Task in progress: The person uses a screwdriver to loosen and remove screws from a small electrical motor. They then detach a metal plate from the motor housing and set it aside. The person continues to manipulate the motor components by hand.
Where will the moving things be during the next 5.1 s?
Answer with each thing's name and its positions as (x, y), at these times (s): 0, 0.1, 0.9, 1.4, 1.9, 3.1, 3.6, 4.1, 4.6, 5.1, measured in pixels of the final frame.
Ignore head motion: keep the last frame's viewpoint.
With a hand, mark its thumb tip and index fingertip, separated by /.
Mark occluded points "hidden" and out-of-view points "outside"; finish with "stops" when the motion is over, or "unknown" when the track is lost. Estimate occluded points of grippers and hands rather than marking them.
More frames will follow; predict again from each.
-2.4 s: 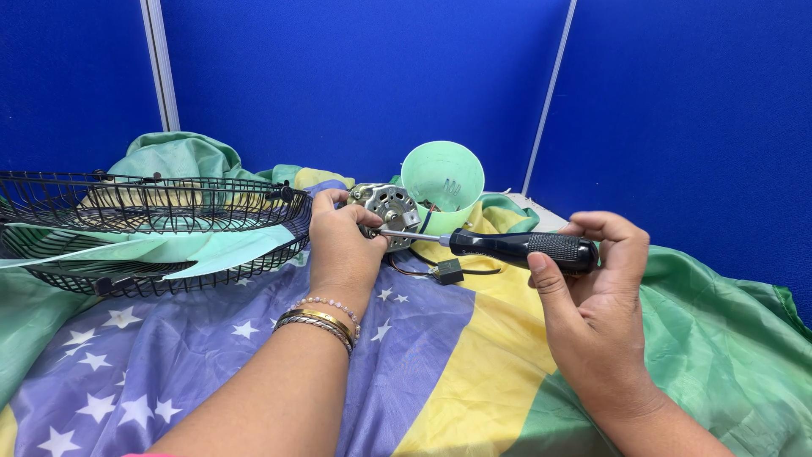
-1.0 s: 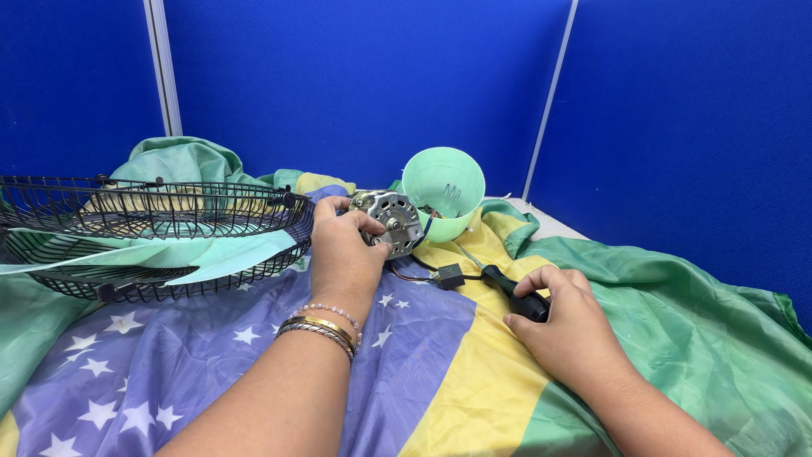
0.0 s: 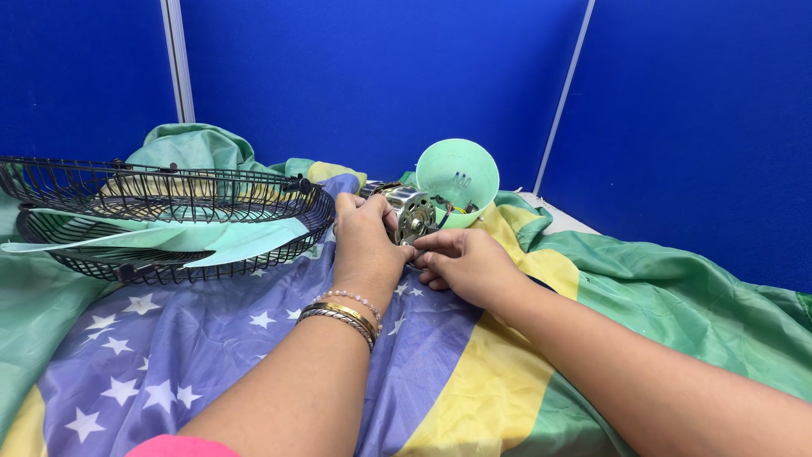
small metal screw: hidden hidden (414, 250) (416, 250) (417, 250) hidden hidden hidden (580, 266) (586, 277)
left hand: (412, 252)/(390, 229) (412, 257)/(390, 230) (420, 261)/(368, 199) (417, 261)/(368, 208) (418, 261)/(379, 199) (414, 265)/(380, 201) (400, 257)/(370, 200) (393, 250)/(388, 204) (416, 244)/(413, 231) (417, 230)/(409, 222)
right hand: (424, 256)/(413, 247) (424, 253)/(411, 247) (424, 260)/(416, 252) (419, 253)/(419, 259) (420, 254)/(419, 254) (454, 262)/(447, 243) (435, 277)/(432, 266) (463, 242)/(464, 234) (583, 268)/(581, 264) (584, 251)/(581, 242)

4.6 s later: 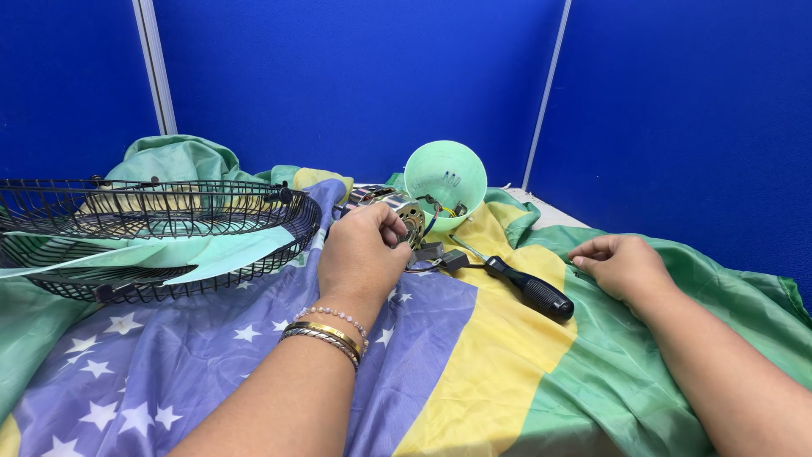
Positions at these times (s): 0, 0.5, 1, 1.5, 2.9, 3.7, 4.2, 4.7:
round metal fan motor: (398, 218) (398, 218) (394, 222) (389, 217) (367, 161) (366, 168) (369, 177) (389, 206)
bent metal bracket plate: (430, 253) (430, 253) (430, 253) (442, 257) (443, 274) stops
small black wired capacitor: (454, 260) (454, 260) (454, 260) (454, 260) (427, 238) (427, 263) (472, 221) (460, 247)
left hand: (404, 250)/(400, 237) (404, 235)/(395, 227) (395, 244)/(358, 211) (407, 251)/(338, 203) (383, 174)/(328, 150) (363, 171)/(357, 169) (371, 168)/(381, 179) (404, 205)/(398, 202)
right hand: (574, 264)/(571, 260) (574, 247)/(570, 238) (441, 264)/(439, 234) (444, 271)/(452, 263) (444, 283)/(436, 260) (419, 292)/(420, 231) (475, 230)/(468, 201) (466, 259)/(456, 234)

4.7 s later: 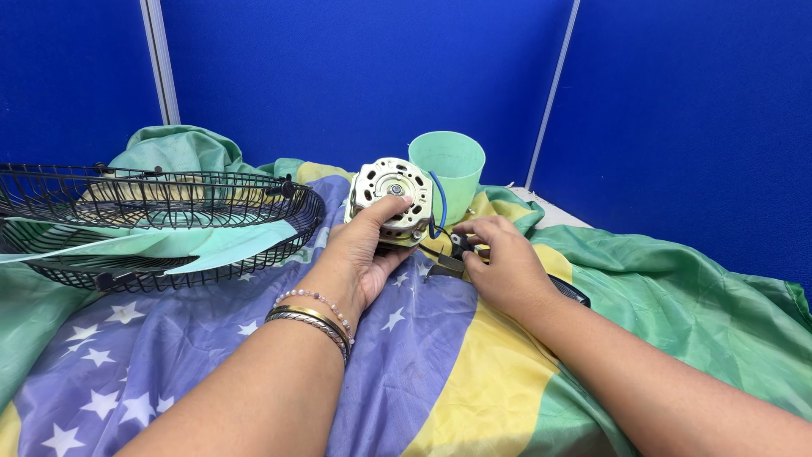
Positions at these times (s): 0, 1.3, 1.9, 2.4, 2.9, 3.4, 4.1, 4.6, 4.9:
round metal fan motor: (391, 201) (401, 217) (399, 220) (398, 220) (401, 220) stops
bent metal bracket plate: (447, 267) (447, 267) (447, 267) (447, 267) (447, 267) (447, 267) (449, 266) (453, 244) (462, 211)
small black wired capacitor: (462, 242) (476, 259) (476, 259) (476, 259) (489, 263) stops
left hand: (405, 199)/(400, 196) (420, 225)/(376, 215) (420, 237)/(367, 211) (422, 236)/(369, 212) (425, 222)/(374, 214) (416, 209)/(394, 215) (416, 206)/(370, 216) (413, 202)/(360, 215) (409, 191)/(373, 212)
right hand: (468, 254)/(457, 230) (447, 266)/(438, 223) (451, 266)/(441, 209) (452, 267)/(440, 213) (512, 267)/(505, 245) (573, 262)/(577, 260) (474, 279)/(461, 260) (471, 256)/(471, 248) (484, 226)/(484, 224)

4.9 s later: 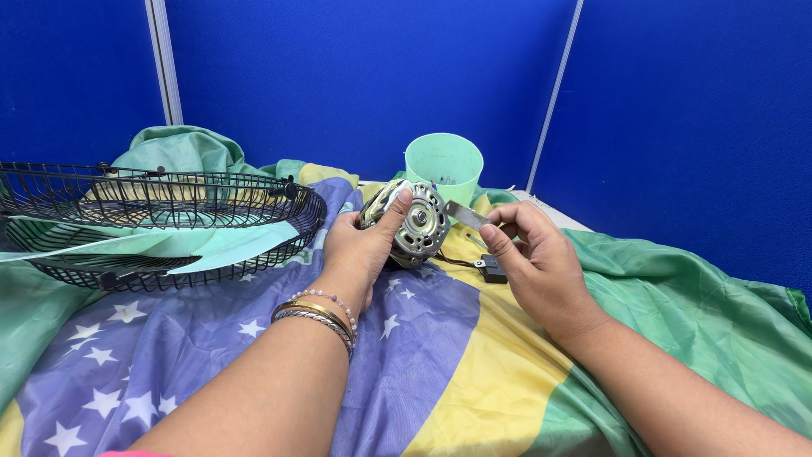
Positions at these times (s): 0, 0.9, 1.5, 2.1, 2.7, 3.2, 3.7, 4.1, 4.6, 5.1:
round metal fan motor: (407, 222) (412, 222) (414, 224) (423, 227) stops
bent metal bracket plate: (467, 217) (438, 214) (436, 214) (440, 212) (443, 216) (442, 222) (441, 228) (442, 226) stops
left hand: (412, 195)/(375, 216) (410, 193)/(378, 212) (411, 190)/(378, 206) (422, 202)/(392, 198) (422, 200)/(394, 197) (427, 209)/(396, 196) stops
right hand: (486, 232)/(486, 230) (457, 228)/(450, 223) (461, 217)/(452, 228) (461, 223)/(453, 232) (463, 225)/(461, 228) (462, 225)/(448, 232) (457, 230)/(449, 234) (452, 238)/(445, 228) (459, 240)/(452, 233) (444, 268)/(456, 213)

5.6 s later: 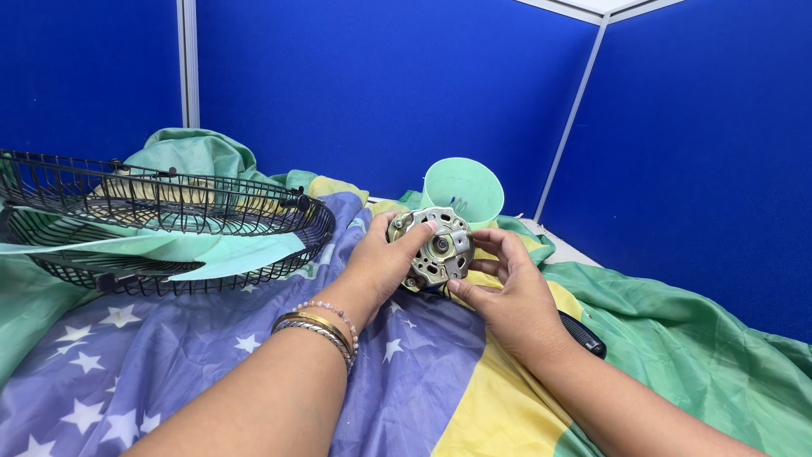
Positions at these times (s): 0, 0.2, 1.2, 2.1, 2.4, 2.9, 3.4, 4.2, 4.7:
right hand: (450, 286)/(468, 237) (451, 288)/(469, 238) (452, 289)/(460, 248) (451, 284)/(457, 252) (451, 280)/(456, 251) (451, 274)/(459, 261) (458, 267)/(458, 258) (452, 269)/(461, 248) (459, 261)/(464, 250)

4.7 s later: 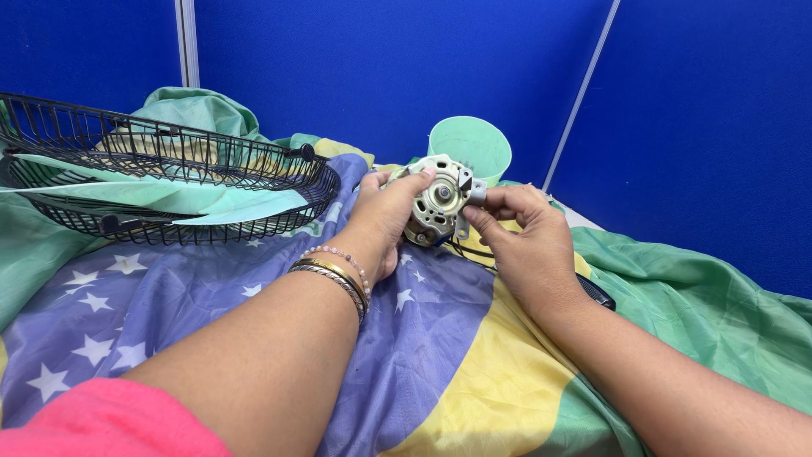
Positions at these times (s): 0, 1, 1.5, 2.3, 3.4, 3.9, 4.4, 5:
left hand: (431, 166)/(402, 170) (430, 167)/(446, 177) (419, 159)/(393, 181) (433, 160)/(433, 191) (435, 165)/(428, 192) (448, 177)/(423, 191) (445, 169)/(436, 193) (446, 174)/(439, 197)
right hand: (466, 216)/(471, 205) (463, 217)/(461, 201) (458, 227)/(457, 208) (463, 216)/(459, 197) (461, 219)/(457, 202) (462, 222)/(456, 207) (463, 210)/(458, 190) (465, 215)/(458, 197)

